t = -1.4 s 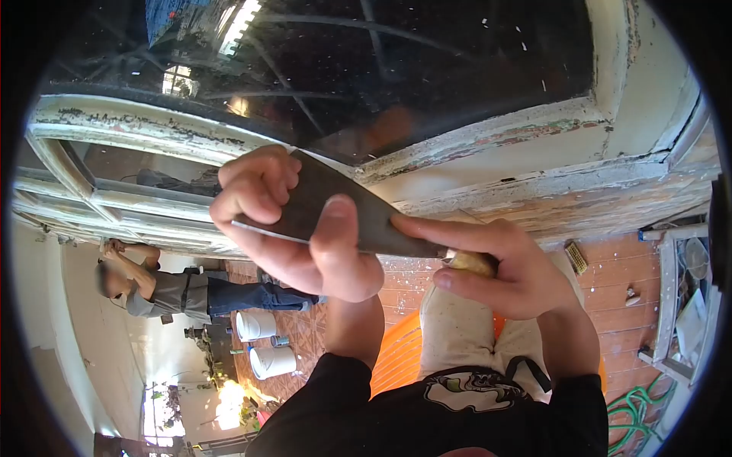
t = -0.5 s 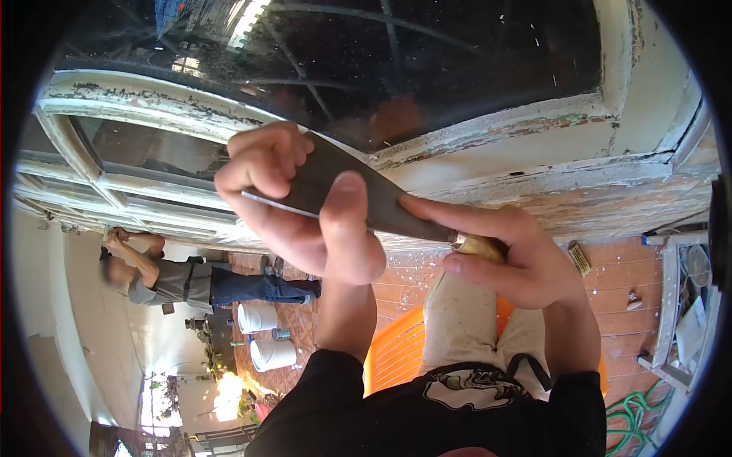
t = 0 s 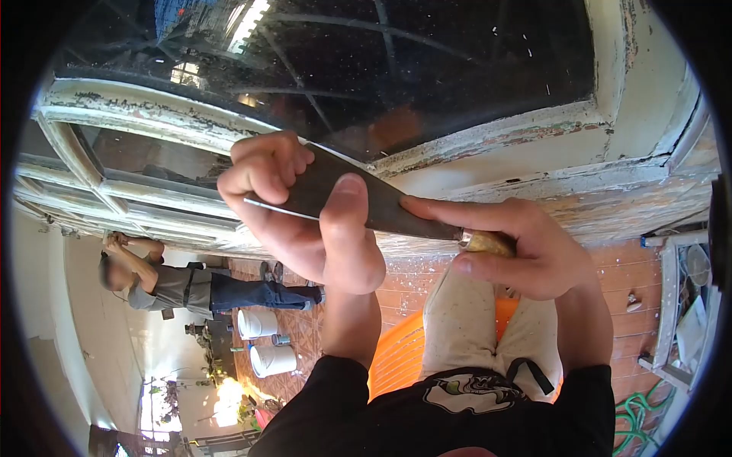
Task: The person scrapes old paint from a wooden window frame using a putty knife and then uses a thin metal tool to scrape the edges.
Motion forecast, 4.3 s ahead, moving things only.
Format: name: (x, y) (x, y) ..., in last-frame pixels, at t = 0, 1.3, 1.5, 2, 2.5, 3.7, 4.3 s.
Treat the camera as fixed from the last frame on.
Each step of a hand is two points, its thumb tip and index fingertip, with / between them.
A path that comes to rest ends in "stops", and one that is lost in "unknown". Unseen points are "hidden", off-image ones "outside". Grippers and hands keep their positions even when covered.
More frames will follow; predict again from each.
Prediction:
putty knife with wooden handle: (385, 208) (413, 268) (413, 289) (419, 250) (409, 227) (410, 223) (400, 224)
left hand: (346, 190)/(273, 190) (392, 257)/(344, 259) (400, 273)/(357, 272) (402, 318)/(333, 272) (379, 315)/(371, 300) (387, 330)/(382, 334) (386, 331)/(380, 335)
right hand: (463, 263)/(415, 208) (461, 308)/(435, 258) (446, 326)/(429, 279) (427, 294)/(412, 246) (405, 259)/(385, 214) (418, 251)/(403, 208) (420, 261)/(417, 233)

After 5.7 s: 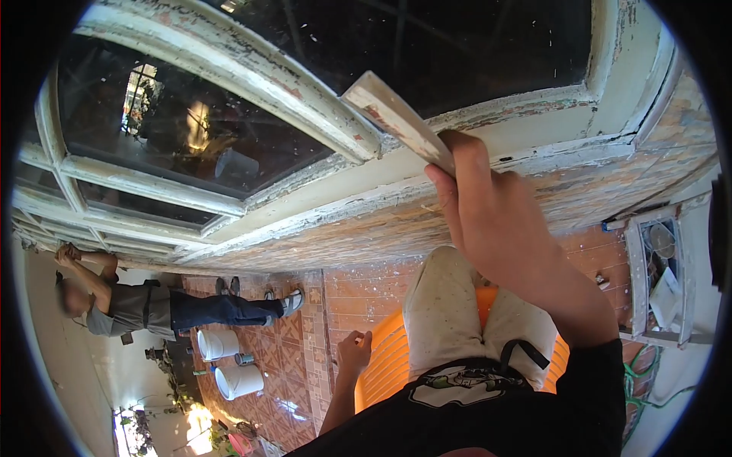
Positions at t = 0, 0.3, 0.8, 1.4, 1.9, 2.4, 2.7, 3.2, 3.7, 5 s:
putty knife with wooden handle: (428, 144) (437, 164) (440, 160) (457, 186) (449, 215) (587, 251) (595, 203) (595, 156) (593, 168) (601, 169)
left hand: (369, 334)/(363, 337) (370, 333)/(364, 338) (370, 332)/(364, 338) (371, 332)/(364, 337) (370, 331)/(364, 337) (371, 332)/(364, 335) (383, 334)/(372, 330) (387, 322)/(380, 327) stops
right hand: (437, 182)/(447, 146) (458, 199)/(463, 168) (453, 199)/(462, 168) (449, 205)/(465, 171) (435, 244)/(450, 206) (577, 274)/(586, 240) (589, 219)/(606, 180) (587, 162)/(597, 140) (588, 169)/(600, 148) (608, 160)/(603, 129)

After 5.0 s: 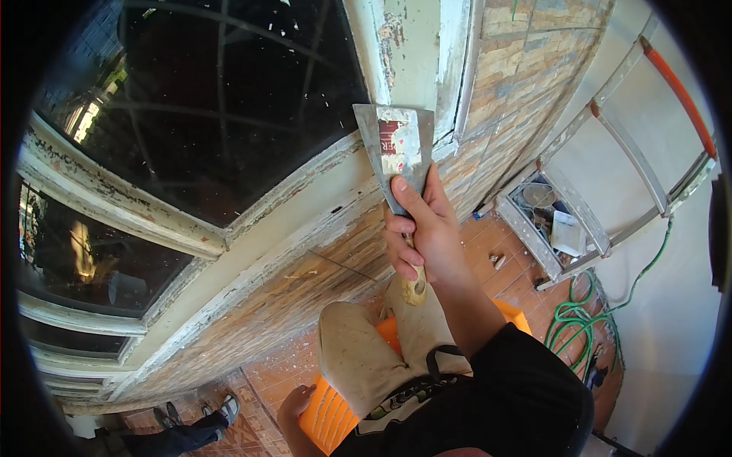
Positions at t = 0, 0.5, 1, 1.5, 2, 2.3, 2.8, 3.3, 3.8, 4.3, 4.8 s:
putty knife with wooden handle: (404, 183) (468, 197) (455, 198) (382, 332) (418, 365) (417, 343) (405, 134) (441, 62) (388, 113) (428, 68) (409, 91)
left hand: (315, 386)/(314, 395) (314, 386)/(314, 396) (314, 386)/(313, 392) (351, 351)/(329, 329) (400, 352)/(409, 332) (401, 357)/(399, 332) (312, 382)/(302, 375) (307, 374)/(297, 366) stops
right hand: (404, 174)/(398, 149) (471, 199)/(473, 185) (458, 224)/(455, 193) (397, 350)/(393, 332) (428, 394)/(411, 369) (390, 362)/(404, 357) (546, 103)/(544, 141) (614, 7)/(607, 83) (484, 16)/(500, 79) (547, 1)/(551, 62) (551, 32)/(552, 89)

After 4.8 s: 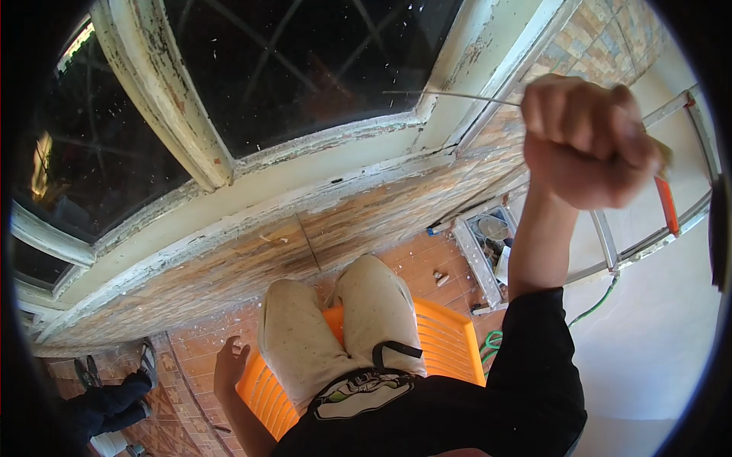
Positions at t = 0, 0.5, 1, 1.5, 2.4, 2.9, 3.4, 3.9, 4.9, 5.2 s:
putty knife with wooden handle: (515, 104) (491, 120) (503, 118) (538, 113) (515, 125) (515, 135) (492, 134) (496, 132) (562, 105) (507, 117)
right hand: (614, 118)/(595, 142) (590, 116)/(574, 145) (588, 130)/(572, 150) (612, 130)/(596, 152) (590, 143)/(579, 164) (584, 147)/(572, 169) (581, 135)/(569, 158) (586, 148)/(573, 169) (652, 121)/(625, 146) (595, 86)/(576, 118)

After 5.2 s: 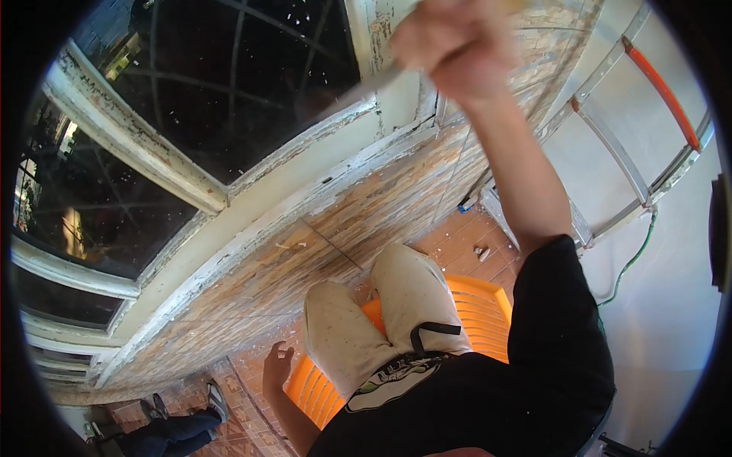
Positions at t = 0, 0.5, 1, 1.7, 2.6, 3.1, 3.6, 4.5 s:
putty knife with wooden handle: (391, 72) (409, 94) (392, 117) (358, 106) (368, 97) (359, 104) (379, 88) (381, 88)
right hand: outside/(474, 37) (501, 54)/(491, 91) (522, 130)/(481, 115) (484, 112)/(443, 102) (425, 127)/(459, 117) (419, 84)/(440, 90) (428, 113)/(456, 105) (452, 120)/(464, 109)

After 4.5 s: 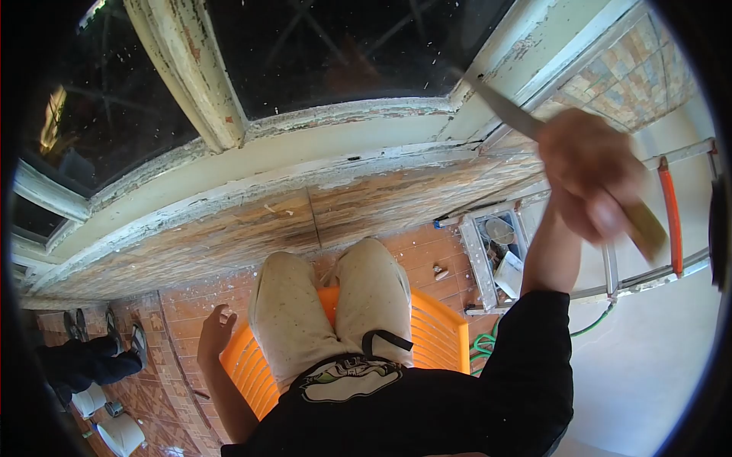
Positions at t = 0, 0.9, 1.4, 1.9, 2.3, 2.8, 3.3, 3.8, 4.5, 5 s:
putty knife with wooden handle: (535, 129) (511, 139) (513, 139) (528, 144) (507, 157) (505, 152) (508, 155) (521, 157) (525, 162) (506, 173)
right hand: (600, 221)/(592, 201) (573, 218)/(570, 203) (579, 203)/(575, 202) (584, 201)/(578, 201) (571, 205)/(566, 206) (572, 192)/(564, 197) (565, 209)/(559, 207) (582, 209)/(572, 212) (589, 207)/(574, 211) (585, 202)/(570, 212)

